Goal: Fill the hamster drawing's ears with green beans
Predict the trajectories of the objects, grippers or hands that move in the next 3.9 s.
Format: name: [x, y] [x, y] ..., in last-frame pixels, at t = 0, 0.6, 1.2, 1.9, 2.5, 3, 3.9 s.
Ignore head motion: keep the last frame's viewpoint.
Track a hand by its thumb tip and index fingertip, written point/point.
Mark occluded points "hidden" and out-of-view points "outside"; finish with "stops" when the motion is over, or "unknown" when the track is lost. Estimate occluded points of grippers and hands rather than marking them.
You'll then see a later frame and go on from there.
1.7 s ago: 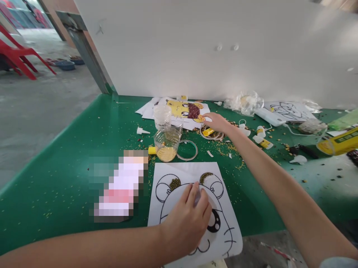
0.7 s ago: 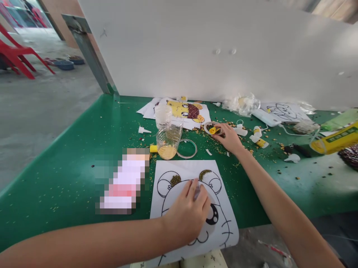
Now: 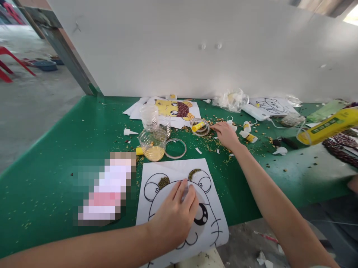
thin tape roll: [200, 127] [192, 128] stops
yellow glue stick: [198, 127] [190, 126] stops
right hand: [217, 129]/[209, 129] [209, 128]/[206, 128] [205, 128]/[205, 128] [194, 179]/[193, 182] [196, 181]/[193, 182] [194, 182]/[195, 184] [195, 181]/[196, 184]

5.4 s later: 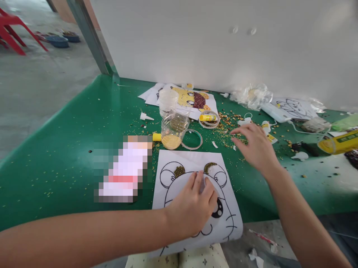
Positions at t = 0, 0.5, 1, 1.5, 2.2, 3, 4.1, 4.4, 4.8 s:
right hand: [232, 138]/[229, 136] [225, 124]/[224, 125] [222, 126]/[223, 124] [212, 169]/[211, 173] [213, 169]/[212, 174] [214, 170]/[211, 176] [212, 170]/[210, 177] [217, 161]/[215, 166] [227, 125]/[225, 127]

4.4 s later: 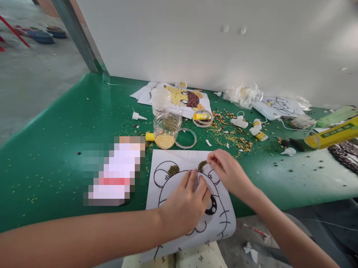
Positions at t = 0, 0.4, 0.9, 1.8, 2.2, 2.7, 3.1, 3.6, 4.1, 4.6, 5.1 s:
right hand: [212, 159]/[210, 163] [221, 124]/[220, 125] [215, 123]/[216, 119] [207, 166]/[206, 170] [207, 166]/[207, 170] [207, 166]/[206, 171] [208, 167]/[206, 172] [207, 167]/[206, 171] [206, 167]/[206, 171] [209, 176]/[202, 169] [209, 178]/[202, 173]

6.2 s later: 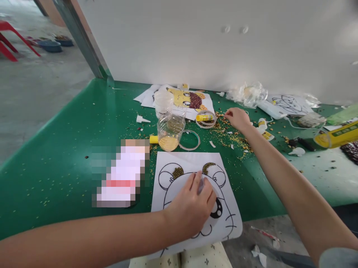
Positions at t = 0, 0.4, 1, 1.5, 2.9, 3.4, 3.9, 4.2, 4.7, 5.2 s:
right hand: [226, 117]/[225, 118] [224, 119]/[223, 121] [219, 114]/[219, 110] [212, 165]/[212, 168] [212, 166]/[213, 169] [217, 182]/[208, 171] [216, 182]/[208, 172] [217, 182]/[209, 169] [217, 186]/[205, 171] [218, 189]/[209, 168]

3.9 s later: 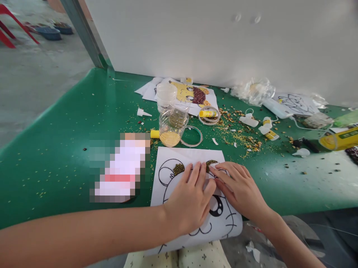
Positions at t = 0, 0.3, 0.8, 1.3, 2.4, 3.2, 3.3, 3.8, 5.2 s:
hamster line drawing sheet: [195, 197] [195, 197] [195, 197] [195, 197] [194, 201] [195, 199] [196, 198] [208, 197] [223, 200]
left hand: [210, 200]/[209, 181] [211, 199]/[211, 179] [210, 200]/[209, 182] [210, 199]/[209, 183] [211, 201]/[210, 181] [206, 201]/[209, 182] [207, 199]/[210, 180] [205, 164]/[211, 135] [213, 175]/[212, 174]
right hand: [218, 180]/[209, 169] [218, 180]/[211, 167] [218, 184]/[207, 169] [219, 187]/[211, 165] [216, 184]/[217, 160] [217, 167]/[215, 154] [216, 166]/[216, 151] [227, 162]/[221, 139] [217, 165]/[214, 169]

